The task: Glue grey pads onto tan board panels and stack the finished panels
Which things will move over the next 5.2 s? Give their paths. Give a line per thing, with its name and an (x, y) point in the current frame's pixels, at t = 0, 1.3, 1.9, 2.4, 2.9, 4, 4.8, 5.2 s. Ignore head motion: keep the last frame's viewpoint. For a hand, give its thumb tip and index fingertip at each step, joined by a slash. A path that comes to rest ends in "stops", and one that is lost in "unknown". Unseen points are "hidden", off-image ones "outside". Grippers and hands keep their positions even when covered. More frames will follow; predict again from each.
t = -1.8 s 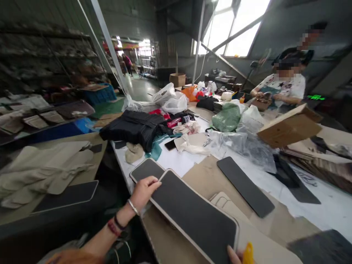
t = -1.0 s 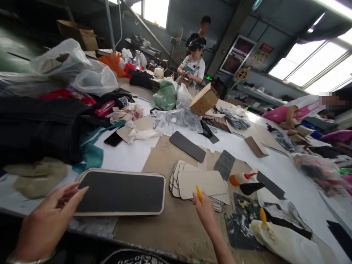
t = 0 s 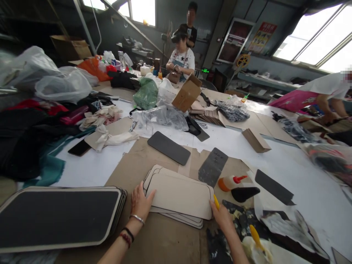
yellow-handled glue brush: (217, 202) outside (268, 259) outside (236, 256) (220, 217) (219, 208) (170, 223)
tan board panel: (179, 194) (169, 211) (174, 213) (176, 207) stops
left hand: (152, 190)/(141, 183) (143, 212)/(136, 209) (143, 214)/(140, 218) (144, 213)/(142, 208) (145, 227)/(152, 221) (144, 227)/(151, 221) (146, 226)/(151, 221) (140, 229)/(146, 224)
right hand: (212, 201)/(213, 207) outside (268, 263)/(263, 257) outside (220, 243)/(219, 233) (217, 213)/(218, 213) (217, 204)/(218, 205) (171, 223)/(170, 220)

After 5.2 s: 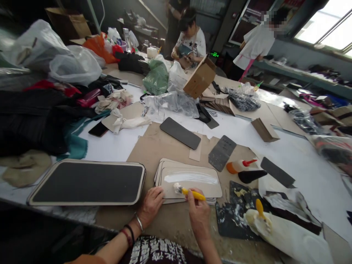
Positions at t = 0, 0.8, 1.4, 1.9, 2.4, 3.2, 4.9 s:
yellow-handled glue brush: (190, 193) (236, 195) (181, 183) (232, 189) (181, 198) (185, 172) hidden
left hand: (162, 197)/(166, 194) (164, 192)/(164, 188) (167, 188)/(164, 189) (166, 187)/(163, 190) (164, 188)/(161, 190) (160, 185)/(159, 187) unknown
right hand: (191, 193)/(189, 191) (236, 194)/(235, 194) (182, 181)/(180, 181) (232, 187)/(231, 188) (183, 200)/(180, 196) (184, 169)/(185, 169) unknown

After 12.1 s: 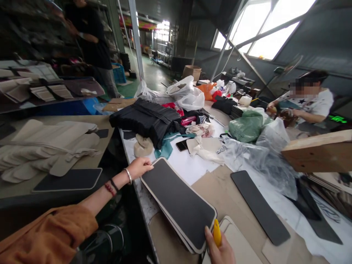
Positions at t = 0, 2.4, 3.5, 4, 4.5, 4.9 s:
yellow-handled glue brush: (217, 233) hidden hidden hidden hidden outside
tan board panel: (178, 202) (164, 189) stops
grey pad: (178, 202) (164, 189) stops
left hand: (154, 167)/(148, 169) outside unknown

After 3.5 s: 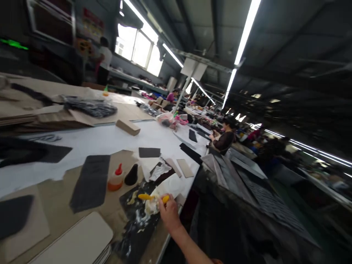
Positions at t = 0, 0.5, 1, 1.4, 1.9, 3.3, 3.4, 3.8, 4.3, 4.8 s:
yellow-handled glue brush: (163, 200) (172, 204) (164, 213) outside outside outside outside (99, 212) outside outside
right hand: (161, 199)/(159, 201) (172, 196)/(171, 200) (156, 214)/(158, 211) outside outside outside outside (93, 212)/(102, 210) outside outside

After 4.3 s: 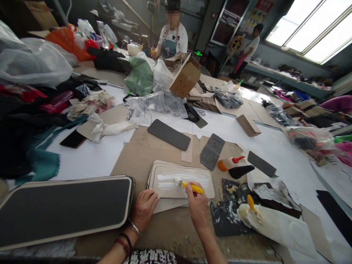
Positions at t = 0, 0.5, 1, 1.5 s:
yellow-handled glue brush: (189, 186) (173, 178) (173, 194) (228, 201)
right hand: (189, 184)/(187, 184) (175, 175)/(174, 175) (176, 193)/(174, 192) (226, 199)/(226, 198)

